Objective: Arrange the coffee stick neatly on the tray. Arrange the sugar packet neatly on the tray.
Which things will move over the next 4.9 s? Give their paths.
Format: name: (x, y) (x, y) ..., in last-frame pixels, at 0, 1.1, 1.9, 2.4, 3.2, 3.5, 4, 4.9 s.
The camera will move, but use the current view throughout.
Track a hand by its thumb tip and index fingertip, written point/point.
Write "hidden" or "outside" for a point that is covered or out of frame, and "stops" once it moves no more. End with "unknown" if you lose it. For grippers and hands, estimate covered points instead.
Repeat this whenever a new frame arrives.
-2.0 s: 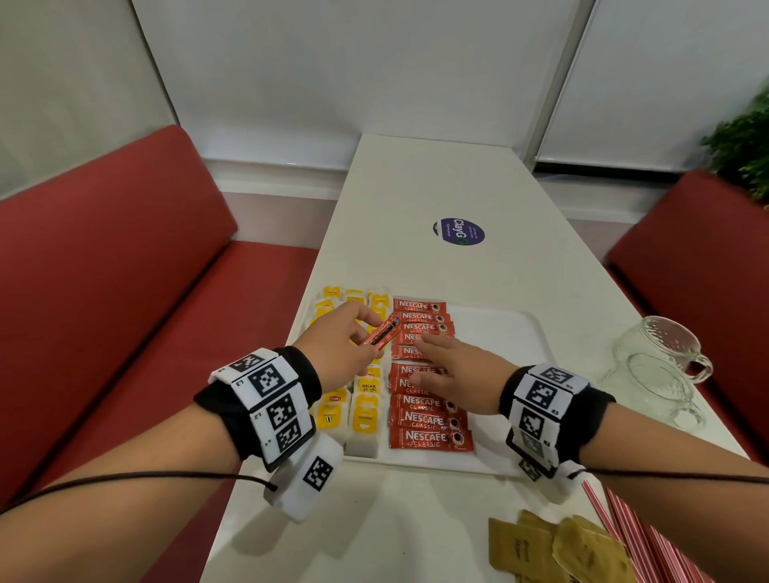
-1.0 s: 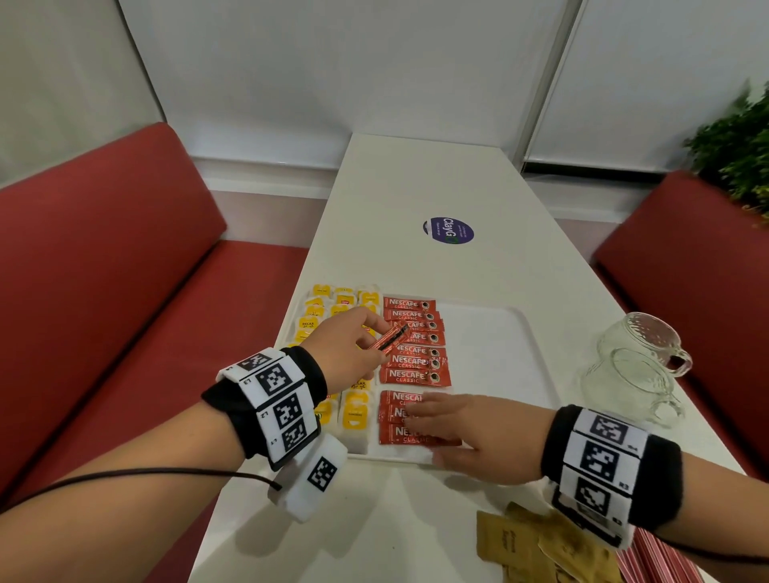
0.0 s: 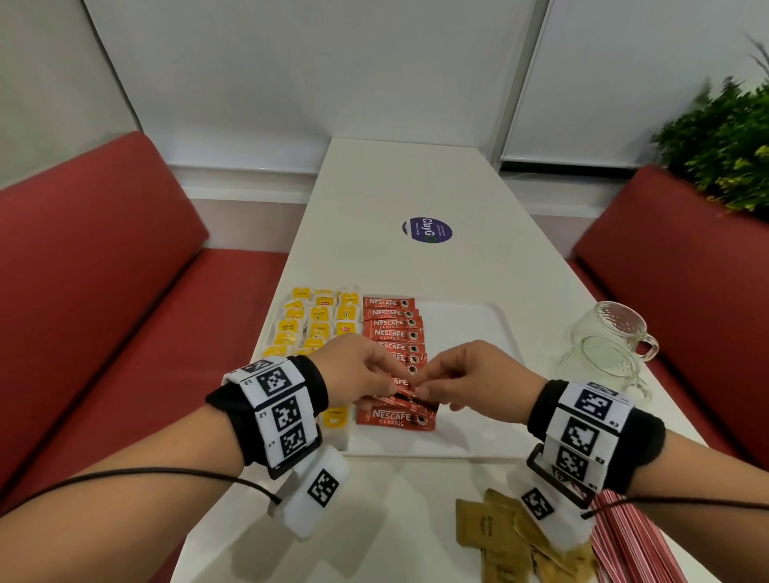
red Nescafe coffee stick: (395, 418) (406, 423) (402, 436) stops
left hand: (399, 386)/(412, 375) (382, 361)/(396, 357) (407, 383)/(404, 379) (405, 375)/(398, 359) (537, 523)/(550, 480) outside/(593, 509) (547, 514)/(566, 508) (495, 424)/(507, 427)
right hand: (417, 390)/(409, 384) (430, 413)/(422, 417) (431, 385)/(432, 359) (428, 358)/(426, 335) (520, 366)/(513, 354) (557, 391)/(551, 383) (584, 477)/(565, 464) (545, 544)/(522, 501)

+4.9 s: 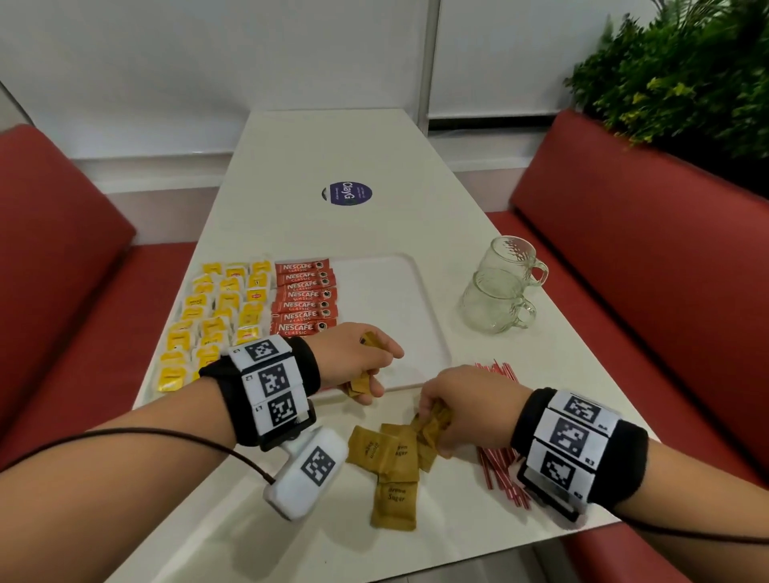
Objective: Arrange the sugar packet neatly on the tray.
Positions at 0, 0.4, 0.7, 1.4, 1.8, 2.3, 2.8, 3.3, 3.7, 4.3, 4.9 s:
brown sugar packet: hidden (405, 344) (377, 311) (345, 264) (348, 262) (335, 260) stops
brown sugar packet: hidden hidden hidden (346, 267) (321, 235) (317, 243) (322, 250) (339, 253) (373, 257) (372, 272) hidden
left hand: (389, 356)/(400, 357) (399, 341)/(401, 341) (368, 319)/(370, 316) (346, 266)/(347, 272) (314, 230)/(317, 235) (310, 243)/(307, 239) (313, 248)/(313, 247) (328, 248)/(332, 247) (320, 240)/(322, 247) (316, 244)/(324, 254) (323, 261)/(334, 256)
right hand: (437, 450)/(419, 419) (417, 341)/(399, 319) (397, 325)/(395, 298) (372, 263)/(368, 249) (360, 260)/(351, 251) (343, 260)/(337, 247) (349, 234)/(343, 232) (347, 244)/(341, 244) (377, 250)/(372, 250) (376, 263)/(381, 250) (328, 240)/(330, 255)

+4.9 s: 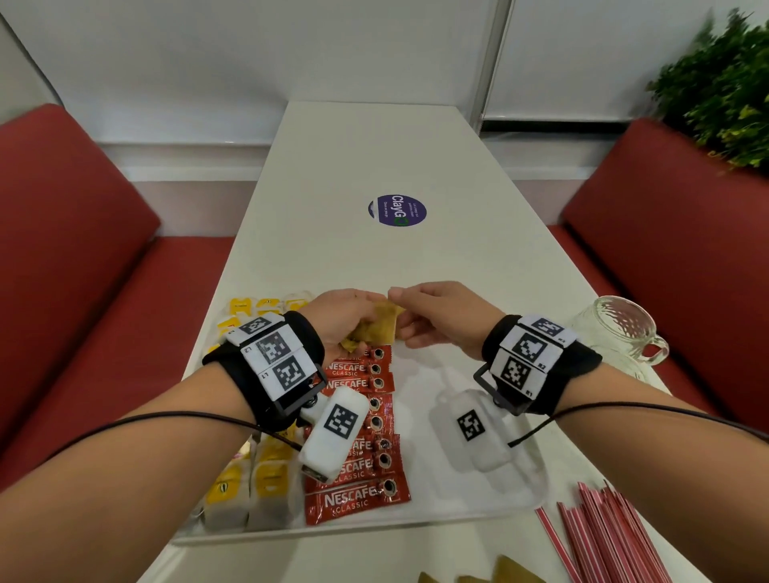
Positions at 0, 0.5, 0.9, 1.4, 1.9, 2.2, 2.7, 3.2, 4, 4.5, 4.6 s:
brown sugar packet: (381, 325) (395, 317) (405, 312) (396, 304) (403, 330) (412, 342) (408, 356) stops
brown sugar packet: hidden hidden hidden hidden hidden (362, 315) (367, 315) (365, 316) (397, 307) (401, 316) (404, 316)
left hand: (379, 316)/(392, 308) (375, 314)/(381, 298) (351, 317)/(369, 310) (388, 311)/(387, 319) (393, 315)/(392, 326) (354, 302)/(376, 296) (358, 310)/(362, 289) (359, 309)/(362, 291) (388, 299)/(388, 307) (381, 320)/(384, 299) (384, 322)/(388, 301)
right hand: (390, 293)/(390, 310) (411, 311)/(399, 302) (421, 309)/(407, 295) (409, 311)/(402, 292) (405, 324)/(404, 325) (419, 338)/(423, 337) (414, 355)/(426, 331) (439, 323)/(427, 326) (403, 310)/(396, 305) (431, 306)/(415, 297) (422, 304)/(415, 295)

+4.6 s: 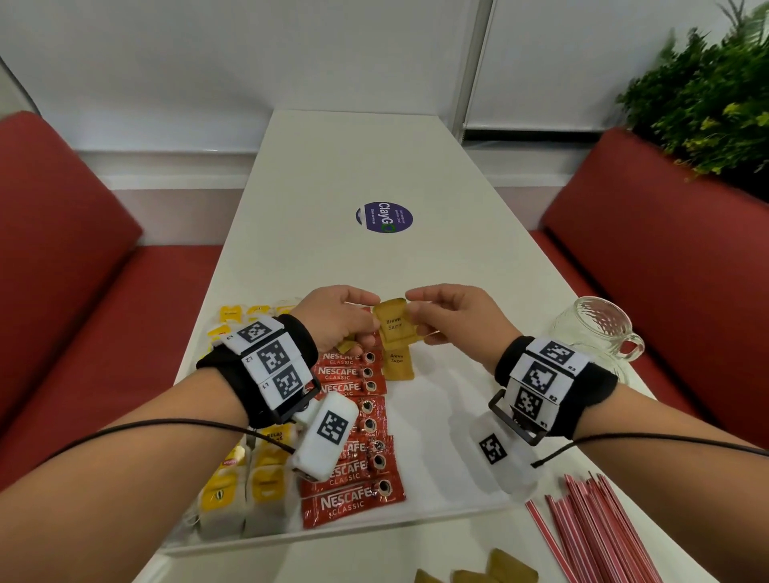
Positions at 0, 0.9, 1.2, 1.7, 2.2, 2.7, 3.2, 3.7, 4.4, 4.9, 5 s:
brown sugar packet: (395, 320) (427, 359) stops
brown sugar packet: (348, 346) (369, 319) (396, 331) (411, 354) (416, 381) (405, 406) stops
brown sugar packet: (512, 567) (512, 567) (512, 567) (512, 567) (512, 567) (512, 567) (512, 567) (512, 567) (480, 575) (480, 449) (481, 410)
brown sugar packet: hidden hidden hidden hidden hidden hidden hidden hidden (458, 574) (425, 504) (422, 481)
brown sugar packet: hidden hidden hidden hidden hidden hidden hidden hidden hidden (399, 554) (399, 526)
left hand: (376, 326)/(379, 306) (368, 336)/(375, 310) (393, 343)/(397, 321) (391, 349)/(395, 327) (393, 370)/(393, 343) (330, 375)/(332, 356) (415, 449)/(417, 444) outside/(527, 560) outside/(464, 575) (435, 519)/(447, 506) (428, 495)/(439, 481)
right hand: (412, 308)/(405, 298) (437, 342)/(439, 327) (403, 318)/(395, 319) (431, 365)/(409, 359) (424, 370)/(418, 365) (413, 389)/(416, 376) (422, 378)/(431, 369) (477, 442)/(474, 438) outside/(502, 568) (516, 458)/(474, 459) (517, 414)/(466, 408)

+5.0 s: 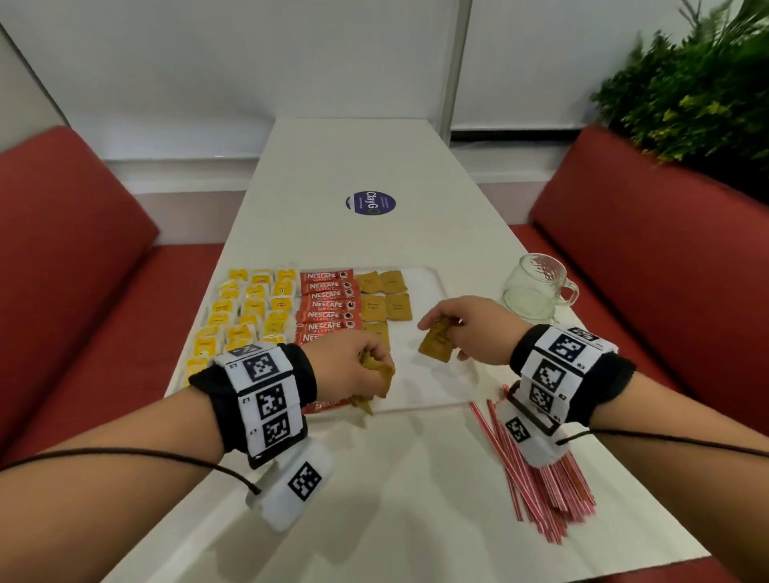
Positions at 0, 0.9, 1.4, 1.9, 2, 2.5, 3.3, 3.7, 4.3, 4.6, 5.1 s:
brown sugar packet: (439, 340) (409, 335) (405, 335) hidden hidden hidden (400, 326) stops
brown sugar packet: (380, 373) (346, 319) (348, 317) (360, 323) (358, 322) (369, 318) (378, 352) (381, 363) stops
brown sugar packet: hidden hidden hidden hidden hidden hidden (326, 310) (320, 306) (318, 304) (320, 303) (344, 313)
brown sugar packet: (362, 404) (338, 351) (341, 348) (349, 353) (350, 356) (334, 352) (322, 352) (318, 348) (316, 345) (317, 344) (331, 353)
left hand: (385, 383)/(393, 373) (355, 327)/(362, 312) (356, 326)/(363, 308) (371, 334)/(368, 310) (375, 343)/(370, 315) (360, 337)/(357, 322) (352, 327)/(357, 322) (344, 322)/(349, 316) (344, 319)/(347, 314) (346, 318)/(349, 313) (366, 345)/(358, 319)
right hand: (458, 331)/(420, 329) (406, 319)/(403, 289) (409, 326)/(397, 324) (372, 312)/(368, 313) (368, 328)/(367, 315) (381, 314)/(384, 319) (383, 346)/(386, 352) (393, 362)/(404, 340) (391, 331)/(383, 332) (383, 341)/(381, 345) (344, 317)/(343, 304)

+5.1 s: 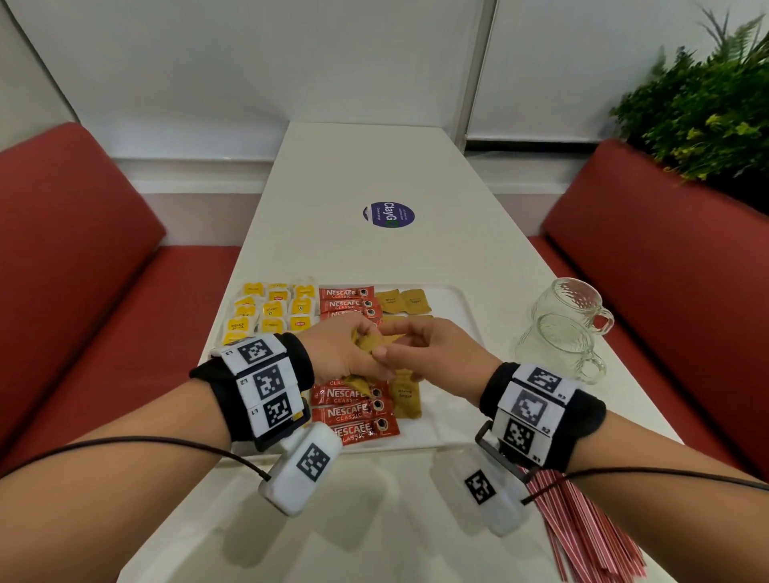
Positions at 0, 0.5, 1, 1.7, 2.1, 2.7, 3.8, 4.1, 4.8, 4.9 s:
brown sugar packet: (377, 346) (403, 368) (440, 398) (436, 393) stops
brown sugar packet: hidden hidden hidden (389, 341) (408, 356) (398, 359) (450, 422) stops
brown sugar packet: (358, 385) (359, 374) (366, 371) (384, 381) (367, 377) (364, 362) (369, 377) (367, 377) stops
left hand: (397, 378)/(386, 348) (386, 357)/(385, 342) (375, 349)/(387, 336) (418, 372)/(405, 325) (392, 355)/(395, 356) (395, 331)/(398, 335) (386, 358)/(390, 345) (383, 356)/(389, 344) stops
right hand: (374, 347)/(372, 331) (415, 360)/(409, 357) (447, 388)/(457, 362) (397, 346)/(391, 355) (415, 357)/(413, 349) (413, 359)/(407, 356) (450, 404)/(435, 403) (444, 399)/(435, 392) (446, 359)/(430, 358) (455, 351)/(438, 336)

